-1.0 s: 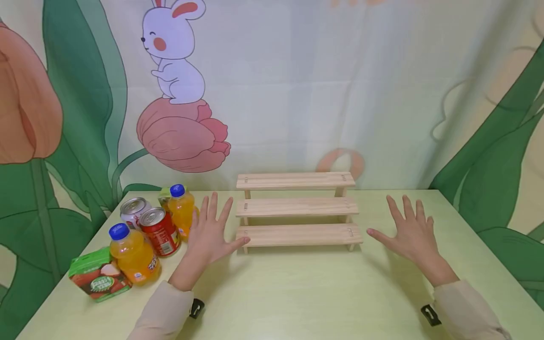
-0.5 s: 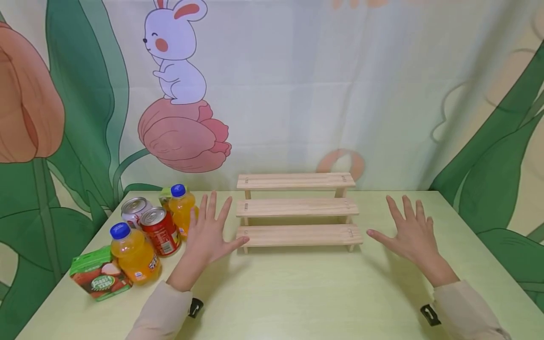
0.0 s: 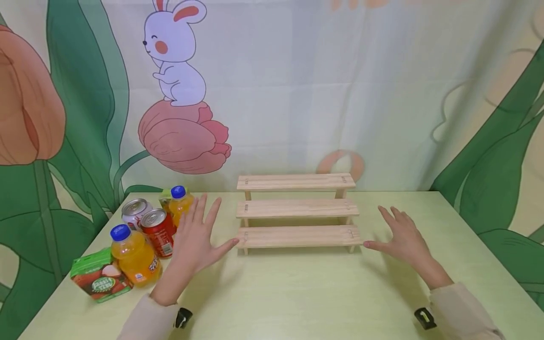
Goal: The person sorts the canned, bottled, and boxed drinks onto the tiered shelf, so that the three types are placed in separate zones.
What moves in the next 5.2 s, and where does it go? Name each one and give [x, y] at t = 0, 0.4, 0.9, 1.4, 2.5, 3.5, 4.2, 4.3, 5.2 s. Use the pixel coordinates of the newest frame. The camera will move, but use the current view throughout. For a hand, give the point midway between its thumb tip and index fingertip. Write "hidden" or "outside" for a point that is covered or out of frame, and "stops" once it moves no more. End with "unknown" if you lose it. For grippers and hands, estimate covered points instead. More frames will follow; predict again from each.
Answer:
orange soda bottle with blue cap: [136, 257] [136, 257] [136, 257] [136, 257] [136, 257] [136, 256] [137, 256] [138, 255] [149, 245]
left hand: [232, 215] [220, 215] [200, 221] [175, 228] [124, 234] [136, 237] [142, 240] [142, 239] [153, 229]
right hand: [365, 221] [359, 224] [351, 227] [344, 228] stops

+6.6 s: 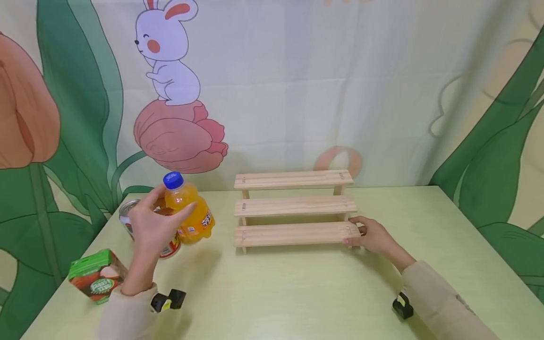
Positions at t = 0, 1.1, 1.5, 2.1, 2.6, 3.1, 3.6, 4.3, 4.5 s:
orange soda bottle with blue cap: [188, 209] [220, 184] [231, 179] [244, 171] [253, 166] [261, 156] [267, 150] [289, 151] [295, 151]
left hand: [189, 192] [223, 167] [234, 164] [244, 156] [253, 151] [262, 142] [268, 135] [289, 137] [295, 137]

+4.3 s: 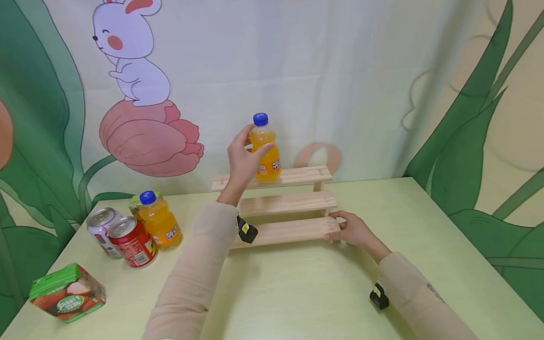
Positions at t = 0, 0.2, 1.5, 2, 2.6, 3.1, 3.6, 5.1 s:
orange soda bottle with blue cap: [265, 149] [272, 149] [282, 151] stops
left hand: [265, 135] [272, 135] [281, 139] [276, 140] [272, 145] [266, 149] [260, 161] [233, 200]

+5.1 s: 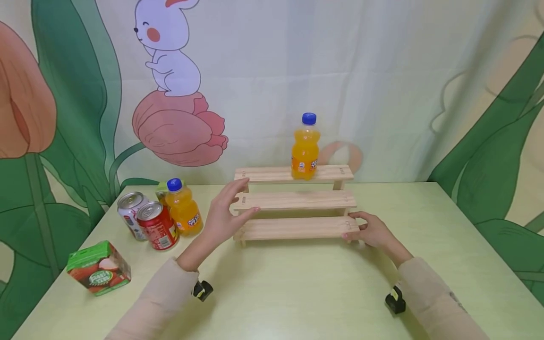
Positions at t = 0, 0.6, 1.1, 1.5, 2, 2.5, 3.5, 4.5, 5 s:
orange soda bottle with blue cap: [184, 208] [184, 208] [184, 208] [184, 208] [184, 208] [184, 208] [193, 204] stops
left hand: [255, 193] [240, 197] [224, 200] [209, 202] [188, 198] [182, 195] [196, 190] [194, 188] [197, 185]

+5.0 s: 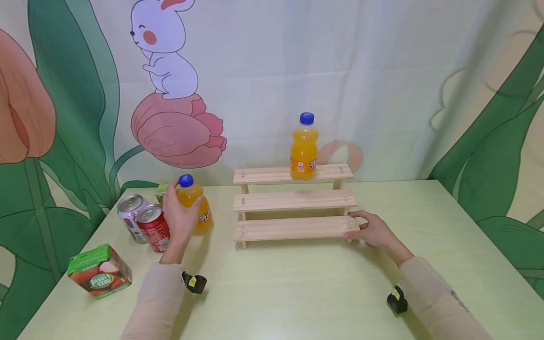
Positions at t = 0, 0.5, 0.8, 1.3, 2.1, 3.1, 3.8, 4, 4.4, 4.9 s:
orange soda bottle with blue cap: [195, 203] [196, 197] [196, 192] [197, 186] [204, 171] [221, 160] [241, 154] [245, 153] [253, 150] [260, 148]
left hand: [196, 187] [198, 179] [199, 176] [199, 169] [206, 153] [225, 141] [242, 137] [246, 135] [254, 133] [261, 131]

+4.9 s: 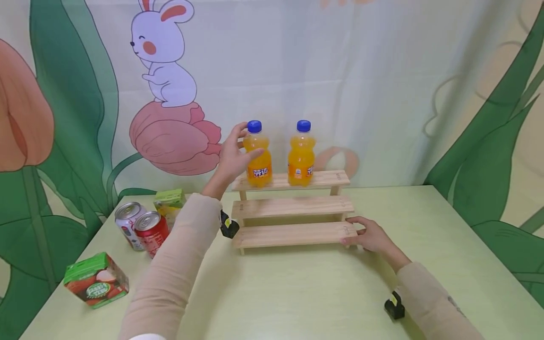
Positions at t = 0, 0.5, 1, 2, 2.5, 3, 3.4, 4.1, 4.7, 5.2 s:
orange soda bottle with blue cap: [258, 155] [268, 155] stops
left hand: [259, 138] [269, 138] [273, 137] [268, 138] [264, 140] [262, 145] [260, 148] [253, 158] [239, 169] [229, 185]

